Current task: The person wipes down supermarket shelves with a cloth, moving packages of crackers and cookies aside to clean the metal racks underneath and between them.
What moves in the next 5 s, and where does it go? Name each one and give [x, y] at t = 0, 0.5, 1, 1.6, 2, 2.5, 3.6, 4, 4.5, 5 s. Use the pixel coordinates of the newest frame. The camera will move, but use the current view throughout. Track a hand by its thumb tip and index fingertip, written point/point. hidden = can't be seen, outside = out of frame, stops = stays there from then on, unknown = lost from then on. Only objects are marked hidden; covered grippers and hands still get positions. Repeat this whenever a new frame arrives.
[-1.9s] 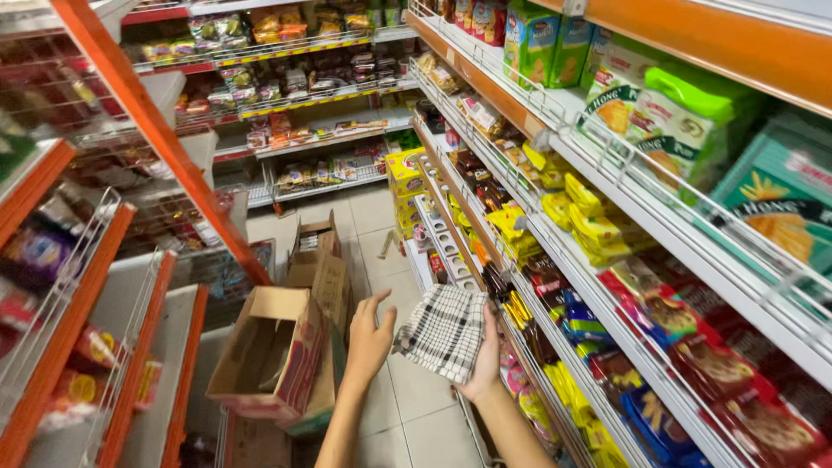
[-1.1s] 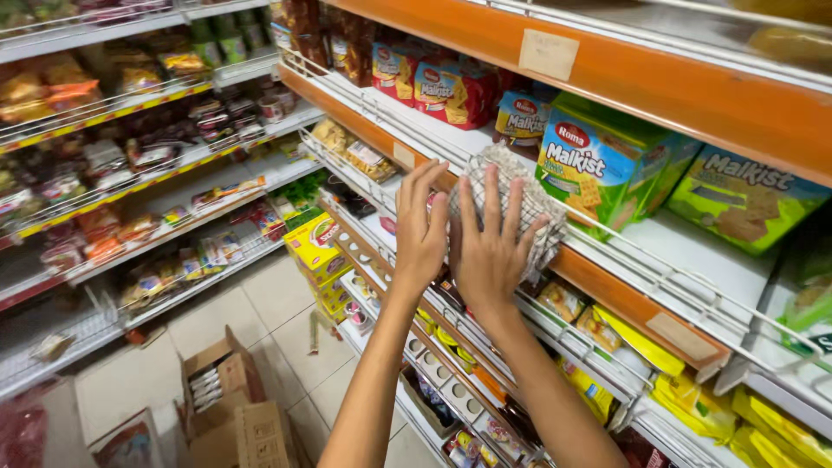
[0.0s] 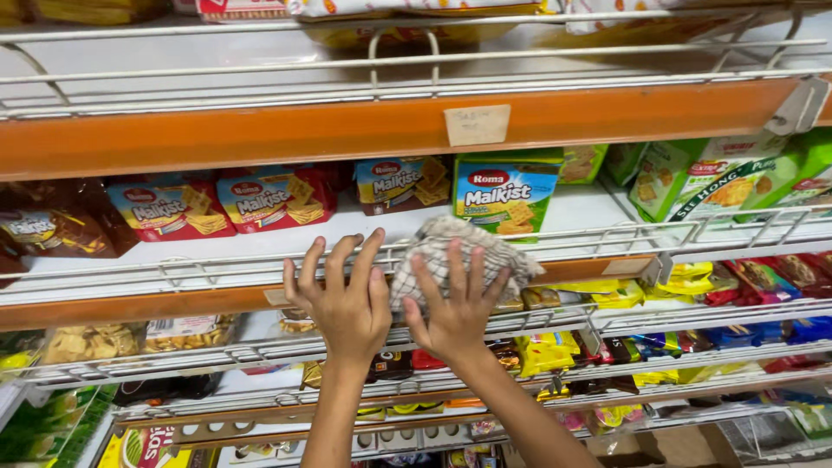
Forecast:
checkered cloth: [462, 264] [369, 263] [154, 295] [85, 280] [129, 279] outside [111, 289] [211, 289] [48, 48] outside
left hand: [375, 272]/[378, 240] [143, 284]/[140, 244] [132, 346]/[126, 305] [172, 274]/[73, 259] [199, 289]/[128, 262] outside [191, 307]/[139, 276] [266, 316]/[230, 277] [170, 116]/[68, 13] outside
right hand: [408, 298]/[416, 258] [315, 292]/[336, 247] [151, 365]/[129, 327] [322, 280]/[313, 245] [325, 270]/[314, 244] [178, 269]/[169, 238] [383, 301]/[398, 274] [415, 297]/[422, 289] [148, 209]/[154, 177] outside

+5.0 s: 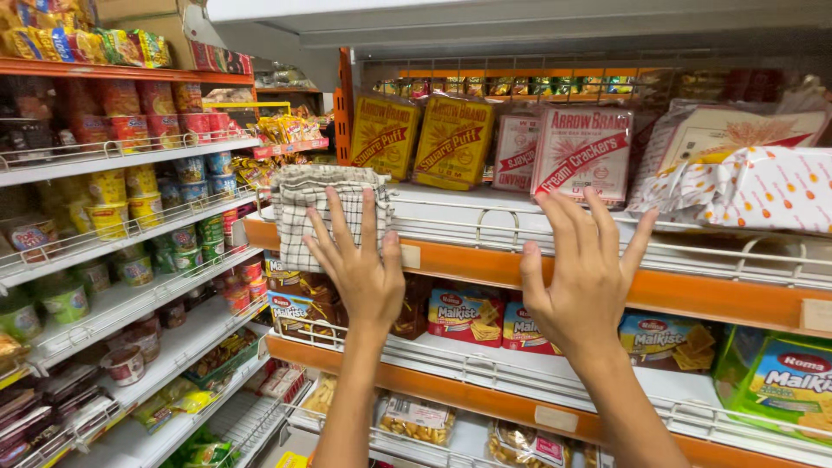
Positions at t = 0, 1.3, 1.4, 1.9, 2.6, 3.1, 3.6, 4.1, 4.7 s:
checkered cloth: [331, 214] [290, 212] [328, 219] [432, 226] [557, 215] [562, 229] [506, 234] [479, 229] [472, 216]
left hand: [384, 232]/[359, 190] [313, 223]/[287, 192] [369, 238]/[352, 206] [477, 273]/[464, 210] [575, 199]/[557, 204] [484, 172]/[464, 178] [462, 171]/[466, 177] [497, 238]/[524, 223] [503, 214]/[496, 215]
right hand: [535, 245]/[547, 200] [524, 252]/[536, 207] [528, 253]/[535, 209] [677, 296]/[669, 267] [681, 231]/[669, 213] [525, 237]/[522, 220] [466, 222]/[477, 216] [539, 152]/[536, 157] [507, 199]/[549, 253]

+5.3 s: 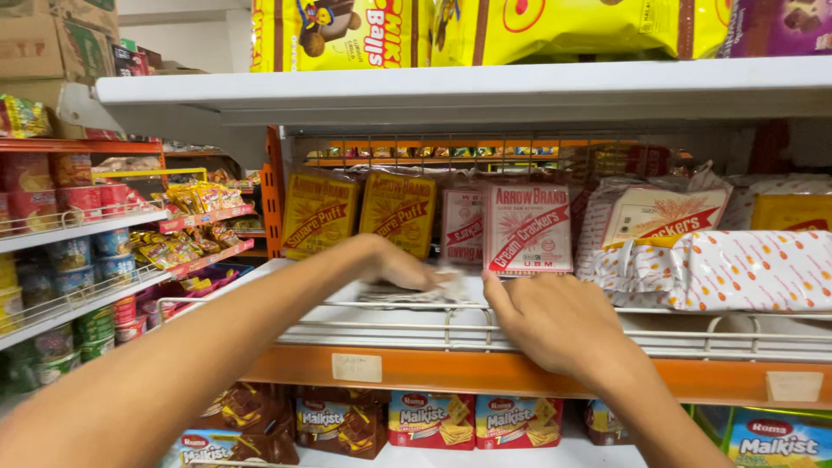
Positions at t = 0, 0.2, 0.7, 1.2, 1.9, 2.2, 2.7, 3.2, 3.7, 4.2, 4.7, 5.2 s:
checkered cloth: [410, 289] [353, 285] [314, 281] [199, 307] [234, 300] [358, 295] [413, 301] [252, 299] [378, 282] [453, 291] [445, 285] [359, 286]
left hand: [444, 294]/[452, 275] [385, 283]/[388, 273] [348, 284]/[350, 267] [204, 311]/[239, 297] [260, 309]/[286, 300] [375, 309]/[396, 291] [429, 309]/[440, 299] [275, 313]/[293, 305] [412, 296]/[418, 279] [349, 257]/[319, 265] [333, 262]/[318, 270] [333, 235]/[322, 234]
right hand: [491, 283]/[529, 326] [491, 281]/[527, 320] [492, 285]/[520, 306] [496, 281]/[525, 306] [497, 278]/[523, 303] [495, 281]/[528, 309] [494, 284]/[515, 308] [493, 280]/[520, 312] [495, 282]/[523, 311] [385, 277]/[401, 261] [367, 276]/[381, 266] [327, 298]/[335, 293]

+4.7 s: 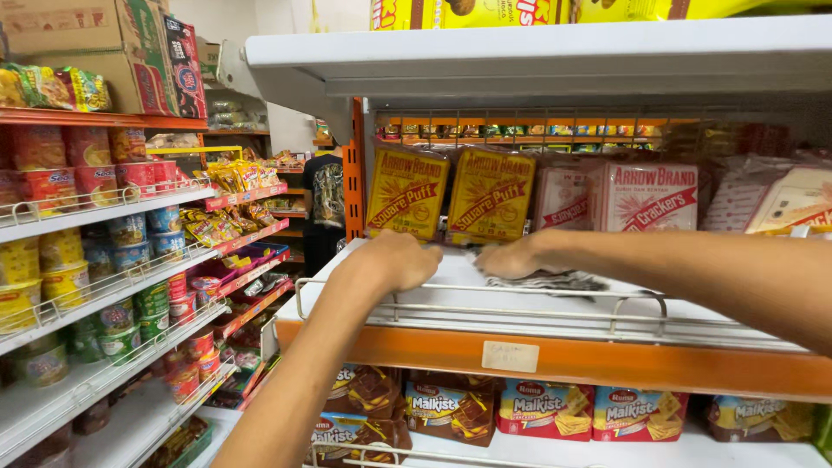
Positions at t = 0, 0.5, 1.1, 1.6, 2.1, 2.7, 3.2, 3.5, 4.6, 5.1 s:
checkered cloth: [546, 278] [446, 276] [496, 302] [507, 306] [650, 303] [708, 312] [664, 306] [647, 307] [673, 307] [668, 301]
pink Arrow Brand Cream Crackers pack: [649, 202] [649, 202] [649, 202] [649, 202] [649, 202] [649, 202] [649, 202] [649, 202] [649, 202] [690, 210]
left hand: [438, 250]/[412, 259] [455, 222]/[425, 220] [457, 244]/[424, 259] [487, 258]/[474, 251] [648, 309]/[627, 283] [710, 320]/[680, 310] [666, 315]/[634, 296] [659, 313]/[626, 300] [777, 192]/[729, 178] [695, 181]/[673, 173]
right hand: [464, 266]/[468, 256] [417, 288]/[417, 282] [444, 286]/[433, 291] [470, 298]/[470, 301] outside outside outside outside [801, 259]/[767, 263] [659, 317]/[607, 276]

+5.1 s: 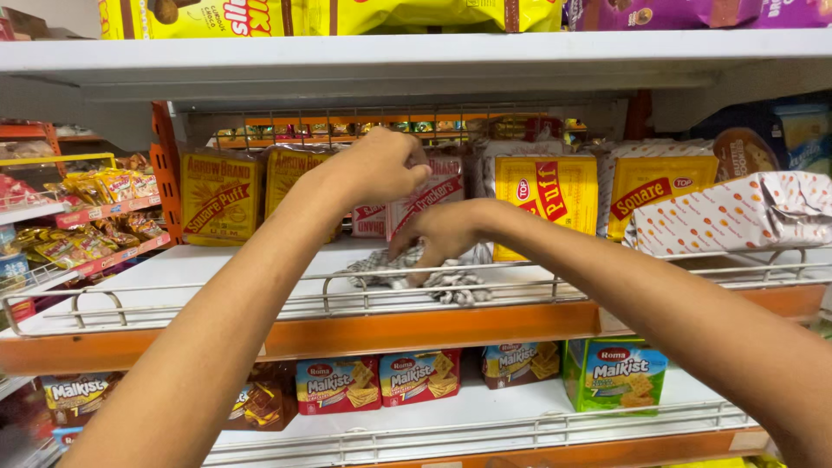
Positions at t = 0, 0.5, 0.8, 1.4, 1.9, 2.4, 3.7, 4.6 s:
checkered cloth: [422, 276] [536, 271] [597, 260] [595, 255] [595, 255] [595, 255] [540, 258] [540, 272]
yellow Square Puff pack with white dotted sides: [541, 202] [541, 202] [541, 211] [439, 208] [308, 216] [304, 207] stops
white TOP Cream Crackers pack: [520, 147] [520, 147] [525, 166] [535, 204] [535, 204] [509, 190] [393, 203] [393, 204]
left hand: [426, 173]/[421, 167] [466, 178]/[437, 165] [528, 198]/[495, 151] [413, 194]/[403, 146] [284, 199]/[278, 159] [288, 188]/[280, 154] [438, 260]/[450, 188] [404, 266]/[440, 168]
right hand: [413, 290]/[388, 259] [540, 276]/[510, 276] [603, 241]/[570, 251] [558, 174]/[549, 124] [544, 207]/[521, 146] [515, 189]/[512, 141] [535, 267]/[510, 252] [539, 266]/[509, 264]

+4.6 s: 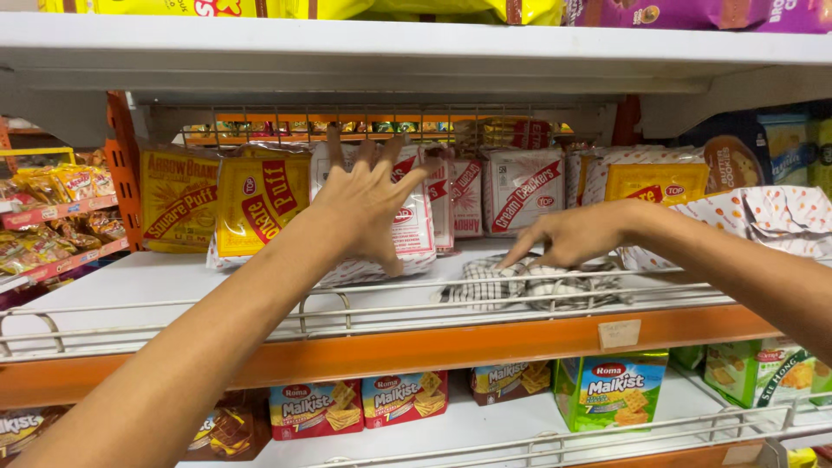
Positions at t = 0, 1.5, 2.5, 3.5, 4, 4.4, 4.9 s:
checkered cloth: [533, 283] [407, 282] [427, 295] [519, 293] [514, 283] [529, 281] [548, 279]
white TOP Cream Crackers pack: [374, 211] [122, 159] [201, 180] [554, 196] [566, 200] [556, 187] [556, 187]
pink Arrow Brand Cream Crackers pack: [438, 202] [438, 202] [438, 202] [438, 202] [438, 202] [423, 212] [442, 209]
left hand: [387, 277]/[426, 169] [212, 224]/[260, 139] [286, 267]/[332, 153] [539, 250]/[585, 162] [520, 235]/[556, 144] [412, 235]/[442, 151] [445, 224]/[447, 163]
right hand: [530, 275]/[499, 272] [420, 274]/[382, 274] [439, 289]/[409, 282] [514, 268]/[529, 299] [516, 268]/[538, 296] [483, 273]/[470, 266] [529, 276]/[504, 269]

